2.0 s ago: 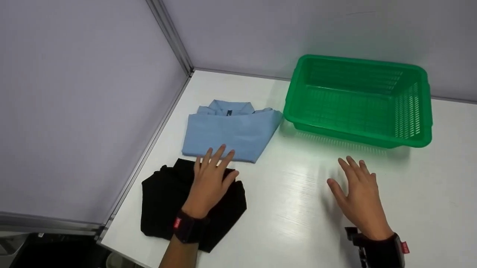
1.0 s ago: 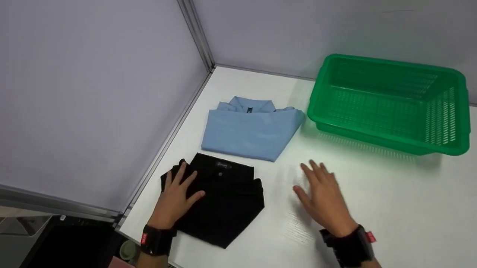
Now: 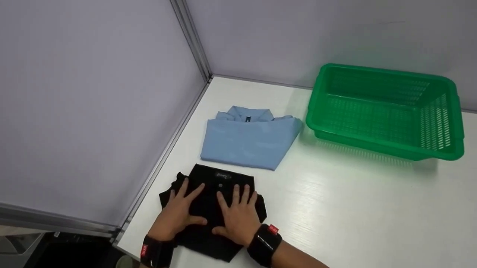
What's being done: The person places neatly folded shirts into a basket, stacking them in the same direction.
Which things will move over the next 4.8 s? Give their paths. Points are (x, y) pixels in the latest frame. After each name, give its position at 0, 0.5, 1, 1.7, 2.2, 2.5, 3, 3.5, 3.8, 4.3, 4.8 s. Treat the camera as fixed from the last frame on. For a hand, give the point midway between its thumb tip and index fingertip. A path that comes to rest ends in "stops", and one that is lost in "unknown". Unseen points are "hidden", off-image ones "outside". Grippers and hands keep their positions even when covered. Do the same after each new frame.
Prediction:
black folded shirt: (213, 212) (216, 213) (224, 218) (237, 221) (247, 223) (255, 224) (265, 225) (279, 227) (287, 228) (302, 229) (317, 231)
left hand: (207, 201) (212, 204) (220, 208) (233, 212) (244, 214) (252, 215) (263, 218) (276, 220) (285, 221) (300, 222) (313, 223)
right hand: (215, 209) (220, 212) (228, 216) (241, 220) (253, 222) (260, 223) (272, 224) (286, 226) (294, 228) unknown

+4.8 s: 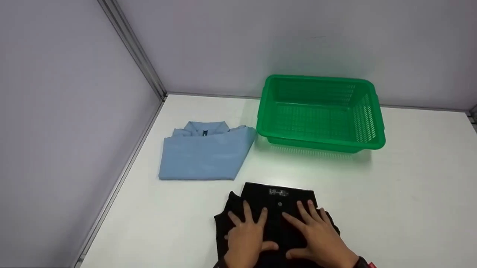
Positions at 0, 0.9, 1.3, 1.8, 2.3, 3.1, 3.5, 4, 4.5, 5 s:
black folded shirt: (277, 232) (301, 228) (303, 224) (302, 219) (303, 221) (304, 222) (305, 220) (305, 220) (302, 221) (303, 216)
left hand: (273, 225) (298, 222) (300, 217) (299, 214) (251, 195) (268, 194) (269, 188) (273, 189) (273, 200) (274, 190)
right hand: (282, 231) (307, 227) (310, 223) (309, 220) (372, 210) (344, 204) (339, 199) (341, 204) (338, 203) (341, 196)

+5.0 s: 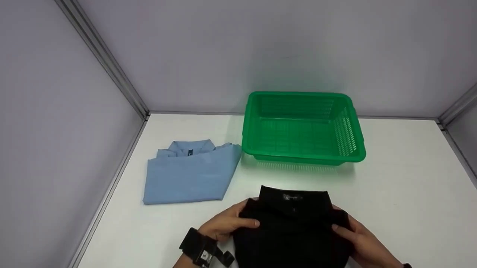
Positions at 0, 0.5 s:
black folded shirt: (293, 234) (298, 199)
left hand: (263, 209) (266, 171)
right hand: (328, 211) (336, 175)

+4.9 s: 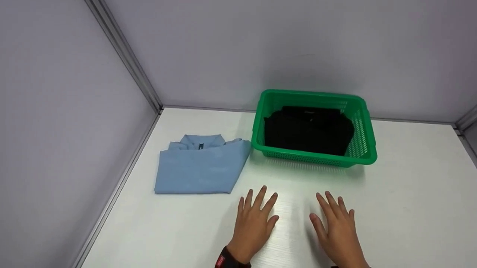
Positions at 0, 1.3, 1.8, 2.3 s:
light blue folded shirt: (200, 166) (200, 166) (201, 173) (208, 191)
left hand: (277, 204) (199, 163) (201, 171) (209, 188)
right hand: (313, 202) (319, 209) (304, 208) (278, 209)

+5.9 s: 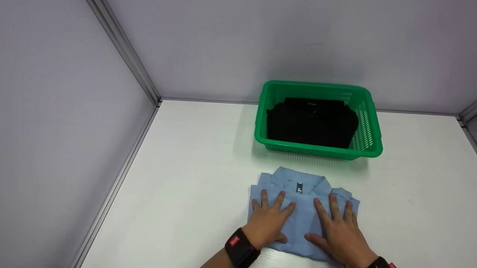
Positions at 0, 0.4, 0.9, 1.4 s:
left hand: (290, 222) (294, 223) (274, 196) (254, 186)
right hand: (308, 217) (308, 221) (337, 206) (352, 200)

